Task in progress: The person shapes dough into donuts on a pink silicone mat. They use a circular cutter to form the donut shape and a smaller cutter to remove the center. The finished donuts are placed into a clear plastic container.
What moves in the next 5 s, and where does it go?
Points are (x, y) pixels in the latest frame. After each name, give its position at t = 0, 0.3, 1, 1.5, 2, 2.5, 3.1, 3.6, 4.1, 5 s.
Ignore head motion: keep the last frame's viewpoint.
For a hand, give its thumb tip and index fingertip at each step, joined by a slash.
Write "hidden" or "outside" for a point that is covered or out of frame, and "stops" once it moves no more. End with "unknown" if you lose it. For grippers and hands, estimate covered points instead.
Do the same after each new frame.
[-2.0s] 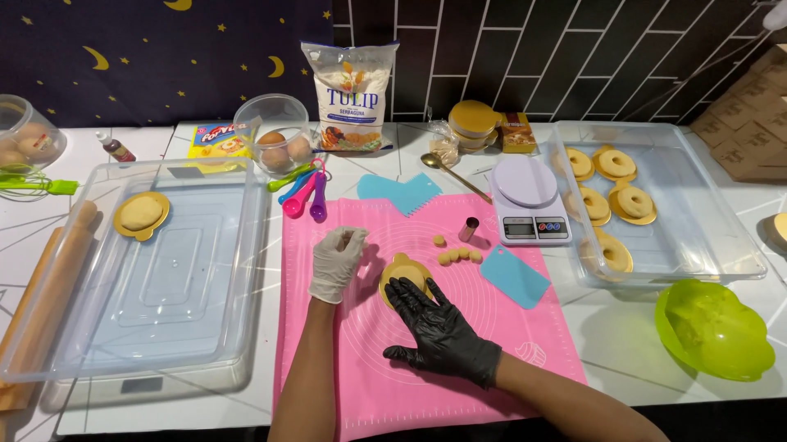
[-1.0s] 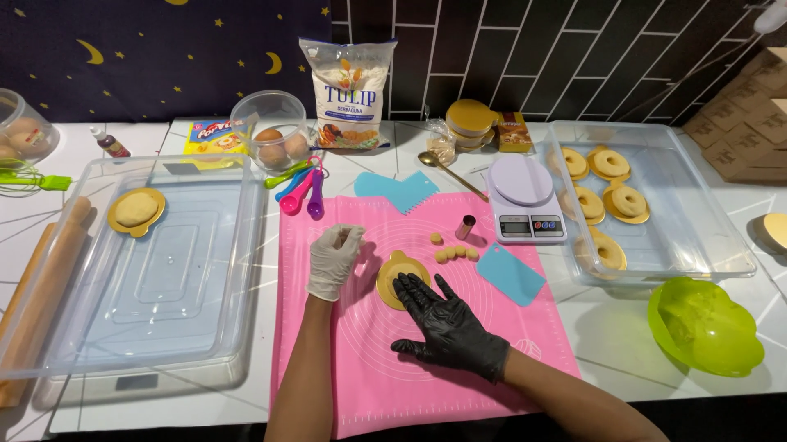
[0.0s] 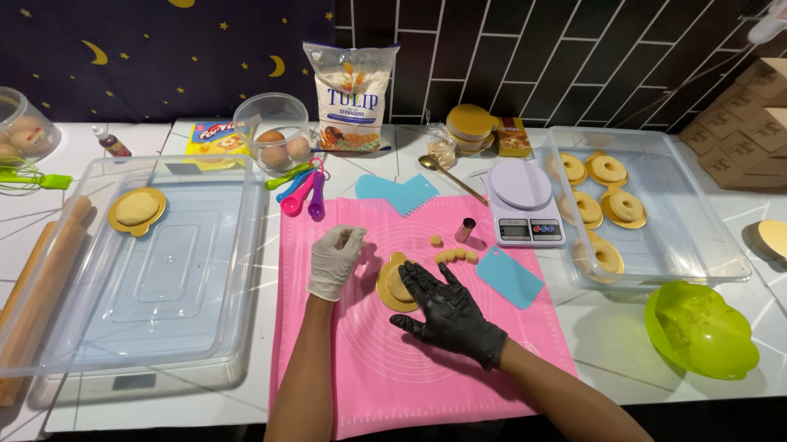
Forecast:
right hand: (394, 323)/(401, 273) (392, 316)/(399, 266) (385, 308)/(392, 262) (384, 314)/(384, 269) (383, 320)/(381, 275) (385, 330)/(383, 280) (387, 343)/(386, 290) (395, 345)/(396, 287) (400, 331)/(400, 275) (387, 324)/(389, 267)

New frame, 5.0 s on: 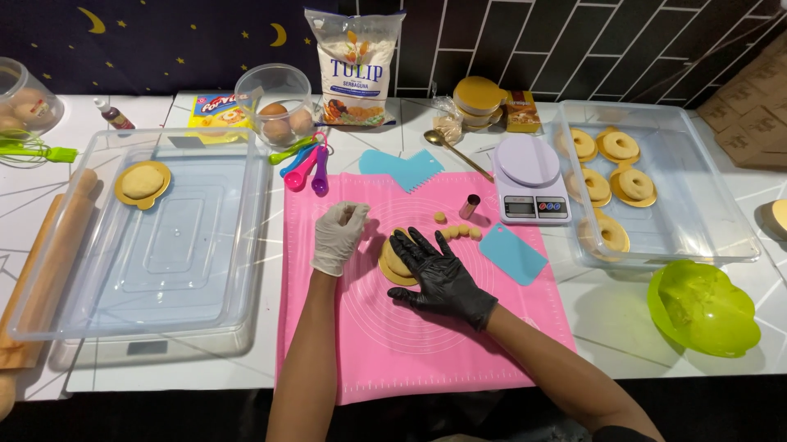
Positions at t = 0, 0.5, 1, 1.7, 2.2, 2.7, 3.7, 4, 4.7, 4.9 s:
right hand: (390, 298)/(392, 243) (387, 305)/(387, 249) (390, 309)/(390, 255) (396, 300)/(395, 254) (405, 289)/(396, 255) (396, 306)/(394, 258) (387, 297)/(383, 255) (392, 287)/(388, 251) (392, 287)/(391, 248) (396, 281)/(395, 244)

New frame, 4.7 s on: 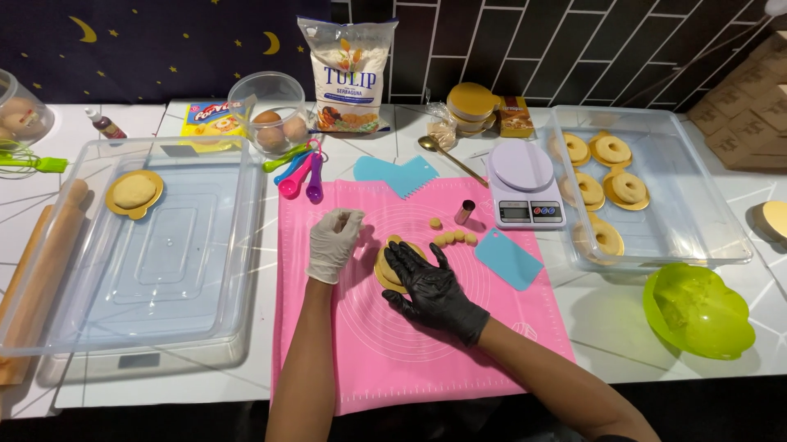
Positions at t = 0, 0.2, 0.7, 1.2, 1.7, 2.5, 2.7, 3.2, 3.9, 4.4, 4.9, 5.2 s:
right hand: (387, 295)/(385, 255) (391, 289)/(389, 251) (384, 290)/(387, 247) (383, 303)/(379, 258) (383, 321)/(380, 271) (392, 319)/(391, 270) (391, 317)/(390, 265) (383, 309)/(382, 252) (388, 327)/(384, 270) (395, 310)/(391, 266) (404, 309)/(397, 271) (402, 315)/(395, 279)

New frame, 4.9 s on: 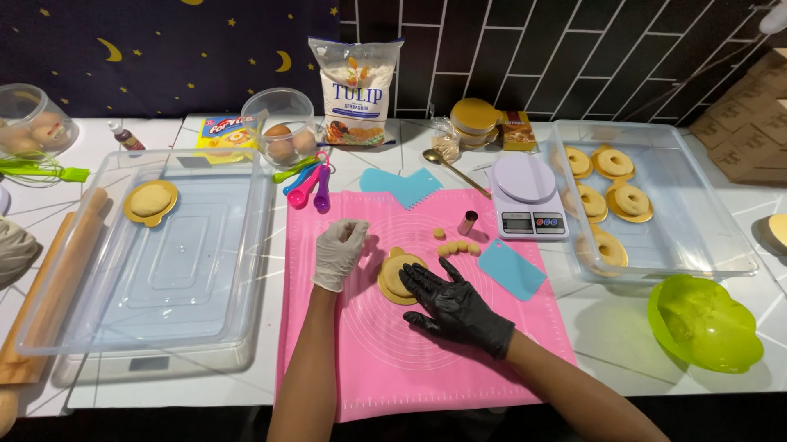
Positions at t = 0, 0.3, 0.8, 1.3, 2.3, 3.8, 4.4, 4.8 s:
small metal cylinder cutter: (467, 222) (467, 222) (467, 222) (467, 222) (467, 222) (409, 266) (404, 269) (403, 271)
left hand: (366, 223)/(363, 227) (367, 223)/(365, 226) (367, 223)/(365, 226) (367, 223)/(366, 226) (367, 223)/(365, 225) (379, 247)/(403, 243) stops
right hand: (408, 318)/(402, 281) (406, 324)/(400, 288) (396, 319)/(390, 286) (386, 308)/(382, 274) (410, 305)/(398, 272) (418, 275)/(410, 258) (409, 280)/(412, 271) (405, 277)/(413, 270)

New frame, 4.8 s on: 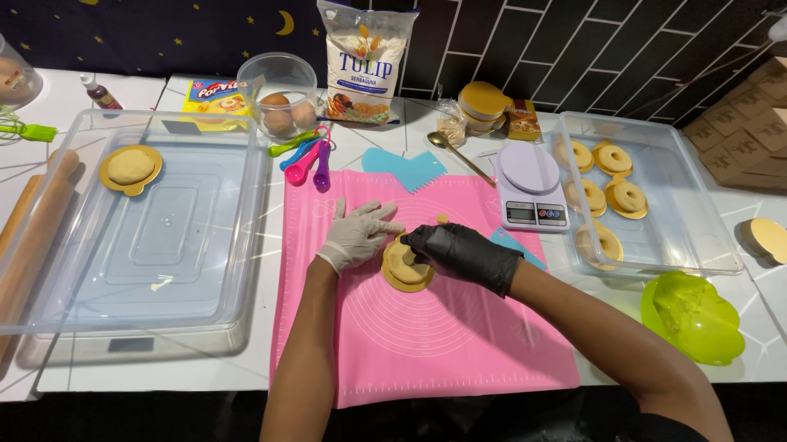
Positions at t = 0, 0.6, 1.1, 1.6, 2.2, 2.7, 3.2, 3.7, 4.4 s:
left hand: (383, 235)/(405, 225) (384, 234)/(405, 225) (384, 235)/(405, 225) (384, 234)/(405, 225) (385, 234)/(405, 226) (384, 234)/(404, 226) (383, 233)/(405, 226) (376, 260)/(401, 226) (388, 274)/(407, 233)

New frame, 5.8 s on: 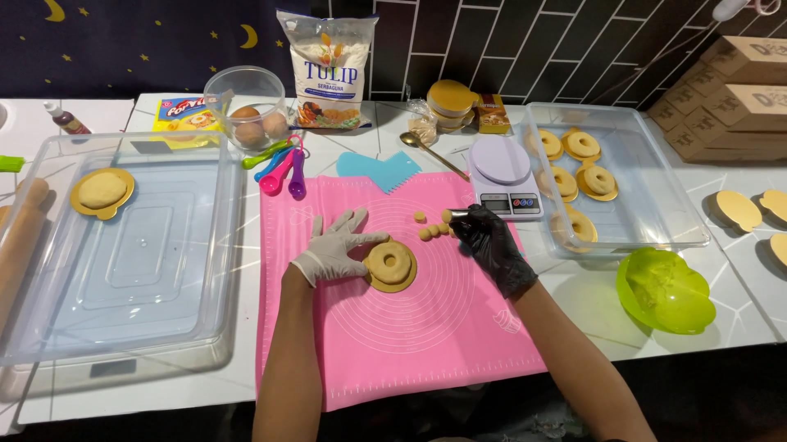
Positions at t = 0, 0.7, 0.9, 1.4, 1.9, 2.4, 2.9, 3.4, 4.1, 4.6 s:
donut dough on round gold board: (390, 264) (390, 264) (390, 264) (390, 264) (390, 264) (390, 264) (390, 264) (390, 264) (389, 262) (500, 225)
left hand: (365, 275)/(388, 234) (365, 273)/(387, 235) (366, 274)/(386, 235) (367, 273)/(387, 234) (367, 273)/(387, 235) (367, 274)/(386, 234) (368, 277)/(381, 232) (373, 289)/(373, 227) (374, 289)/(371, 226) (370, 278)/(373, 226)
right hand: (463, 211)/(462, 215) (434, 208)/(436, 213) (423, 214)/(443, 220) (442, 203)/(447, 213) (452, 198)/(452, 201) (449, 208)/(457, 209) (459, 191)/(465, 193) (413, 246)/(416, 250) (407, 253)/(399, 241) (521, 219)/(517, 207)

